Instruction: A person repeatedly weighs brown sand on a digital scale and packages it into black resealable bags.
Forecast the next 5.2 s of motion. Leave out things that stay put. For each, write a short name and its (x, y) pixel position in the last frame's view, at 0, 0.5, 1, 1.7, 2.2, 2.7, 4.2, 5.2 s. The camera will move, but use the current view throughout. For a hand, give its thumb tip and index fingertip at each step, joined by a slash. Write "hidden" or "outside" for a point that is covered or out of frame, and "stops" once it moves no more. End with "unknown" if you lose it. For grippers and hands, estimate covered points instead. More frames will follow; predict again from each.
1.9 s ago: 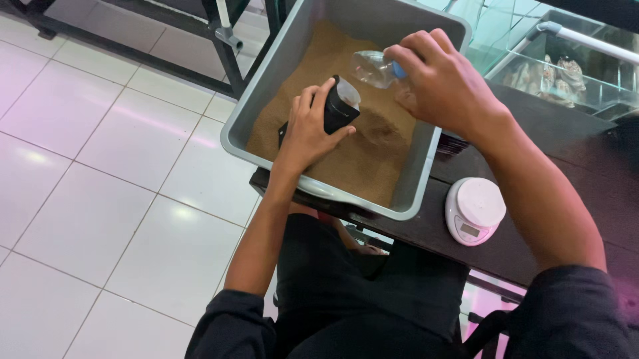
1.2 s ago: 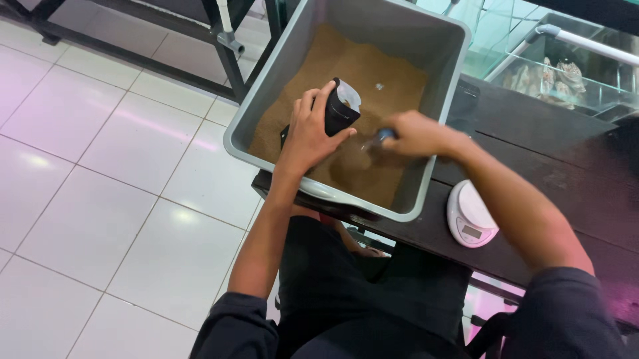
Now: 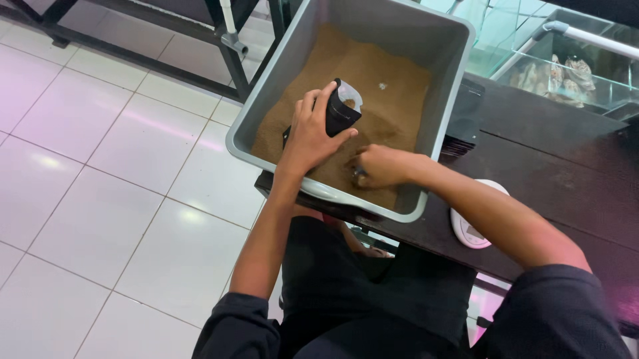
black resealable pouch: (334, 112) (335, 111) (335, 113) (328, 103) (454, 88) (537, 165) (497, 193) (501, 168)
clear bottle scoop with blue cap: (357, 172) (405, 86) (377, 75) (356, 162) stops
left hand: (357, 130)/(334, 81) (357, 131)/(335, 84) (355, 132)/(333, 83) (347, 103)/(320, 61) (504, 105)/(453, 38) (581, 188)/(543, 121) (445, 180)/(447, 163) (474, 171)/(474, 171)
right hand: (355, 183)/(362, 172) (421, 91)/(408, 78) (401, 88)/(388, 66) (334, 158)/(348, 100) (417, 139)/(483, 88) (502, 191)/(534, 163) (540, 214)/(538, 198) (480, 219)/(540, 206)

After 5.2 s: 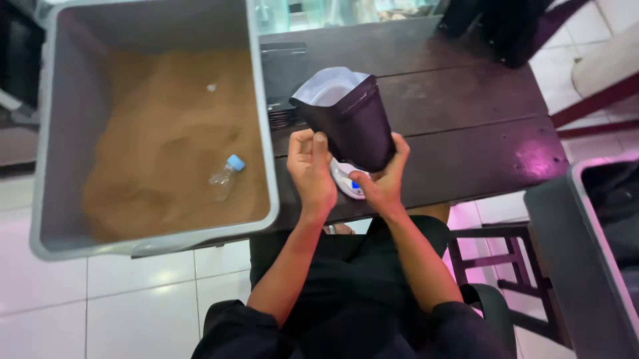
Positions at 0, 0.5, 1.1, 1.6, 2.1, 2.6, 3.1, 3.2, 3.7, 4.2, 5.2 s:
black resealable pouch: (347, 118) (293, 124) (280, 123) (290, 120) (330, 117) (366, 127) (362, 132) (362, 132) (362, 132) (362, 129) (275, 113)
left hand: (321, 136)/(322, 136) (273, 150)/(267, 140) (272, 149)/(265, 138) (274, 147)/(259, 133) (310, 139)/(303, 119) (340, 138)/(346, 122) (294, 148)/(297, 136) (294, 149)/(298, 137) (313, 151)/(311, 138) (337, 139)/(334, 134) (272, 144)/(251, 129)
right hand: (353, 175)/(394, 135) (319, 163)/(354, 111) (309, 148)/(327, 92) (321, 150)/(344, 103) (338, 160)/(355, 127) (356, 160)/(374, 126) (398, 144)/(398, 129) (395, 143)/(393, 131) (389, 145)/(386, 137) (375, 145)/(377, 144) (309, 147)/(328, 88)

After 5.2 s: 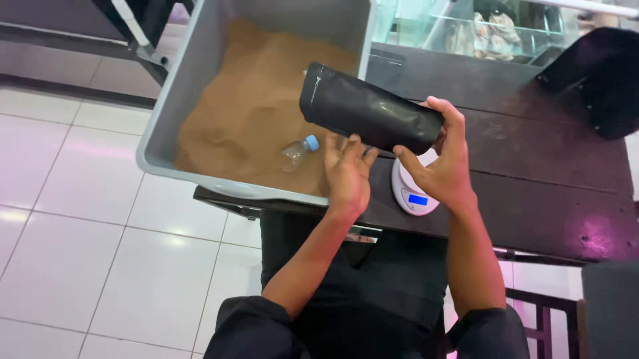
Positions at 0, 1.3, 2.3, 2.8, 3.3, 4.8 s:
black resealable pouch: (370, 110) (393, 113) (435, 151) (435, 151) (435, 151) (509, 202)
left hand: (358, 136)/(342, 118) (385, 131)/(367, 109) (391, 150)/(403, 132) (380, 154)/(389, 139) (391, 157)/(388, 140) (487, 211)/(513, 169)
right hand: (397, 148)/(438, 98) (394, 163)/(426, 129) (465, 172)/(468, 159) (468, 174)/(469, 164) (458, 174)/(459, 165) (490, 215)/(536, 199)

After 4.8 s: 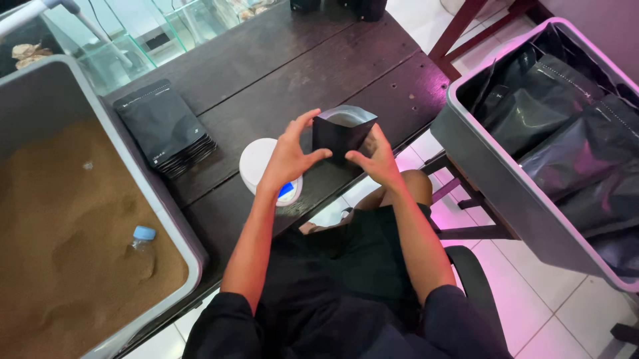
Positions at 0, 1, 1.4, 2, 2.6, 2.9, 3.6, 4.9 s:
black resealable pouch: (342, 133) (345, 145) (348, 146) (351, 149) (352, 148) (354, 150) (352, 149) (335, 16)
left hand: (332, 156)/(318, 111) (342, 138)/(343, 129) (350, 137)/(349, 129) (353, 141)/(351, 136) (342, 137)/(341, 134) (359, 138)/(355, 134) (343, 138)/(340, 133) (339, 42)/(319, 26)
right hand: (341, 153)/(359, 113) (348, 138)/(349, 129) (350, 137)/(353, 130) (355, 138)/(361, 138) (369, 136)/(373, 132) (355, 138)/(363, 135) (380, 130)/(386, 135) (334, 45)/(345, 18)

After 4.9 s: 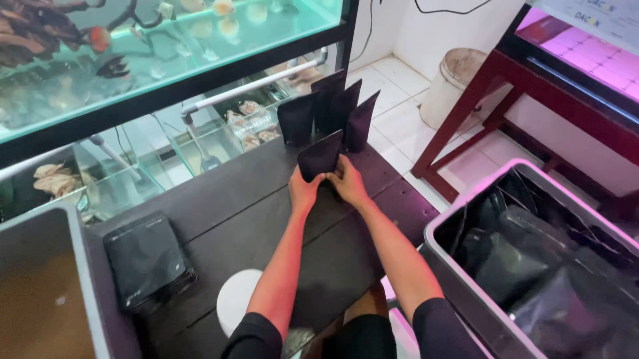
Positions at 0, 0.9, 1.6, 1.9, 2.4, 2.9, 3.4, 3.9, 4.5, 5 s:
black resealable pouch: (321, 157) (313, 129) stops
black resealable pouch: (146, 259) (146, 259) (146, 259) (146, 259) (146, 259) (146, 259) (141, 251) (185, 290) (149, 351) outside
left hand: (326, 172)/(308, 158) (320, 148)/(299, 137) (322, 195)/(315, 176) (333, 221)/(331, 204) (272, 239)/(265, 223) (187, 296)/(177, 284) (196, 291)/(186, 279) (168, 300)/(148, 289) (188, 339)/(179, 309) (209, 337)/(197, 317)
right hand: (322, 173)/(332, 151) (330, 178)/(331, 166) (326, 195)/(327, 178) (330, 224)/(328, 206) (267, 245)/(264, 226) (173, 271)/(158, 253) (176, 253)/(170, 254) (232, 235)/(221, 240) outside/(171, 319) (216, 343)/(203, 323)

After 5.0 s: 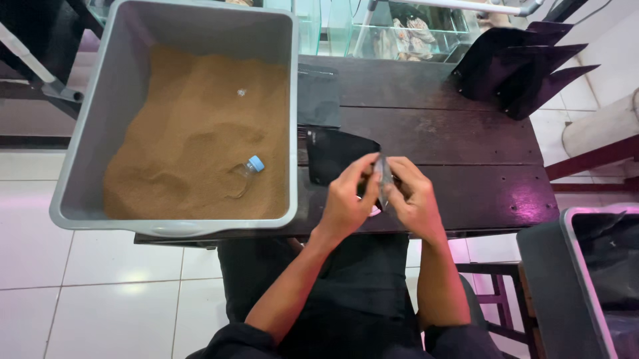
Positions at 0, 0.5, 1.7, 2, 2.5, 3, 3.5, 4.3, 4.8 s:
clear bottle scoop with blue cap: (246, 175) (246, 175) (246, 175) (246, 175) (246, 175) (246, 175) (246, 175) (242, 170) (248, 146)
black resealable pouch: (341, 157) (358, 156) (388, 145) (381, 152) (375, 152) (381, 158) (325, 153) (102, 140) (132, 141)
left hand: (378, 175)/(377, 155) (383, 178)/(392, 167) (345, 124)/(329, 96) (341, 120)/(328, 101) (328, 116)/(324, 109) (311, 163)/(307, 162) (279, 183)/(267, 131) (155, 135)/(55, 105) (187, 145)/(105, 101)
right hand: (380, 182)/(377, 163) (405, 181)/(400, 175) (418, 206)/(417, 161) (414, 219)/(409, 169) (409, 222)/(401, 167) (431, 173)/(417, 169) (356, 172)/(359, 153) (260, 175)/(252, 159) (266, 148)/(249, 126)

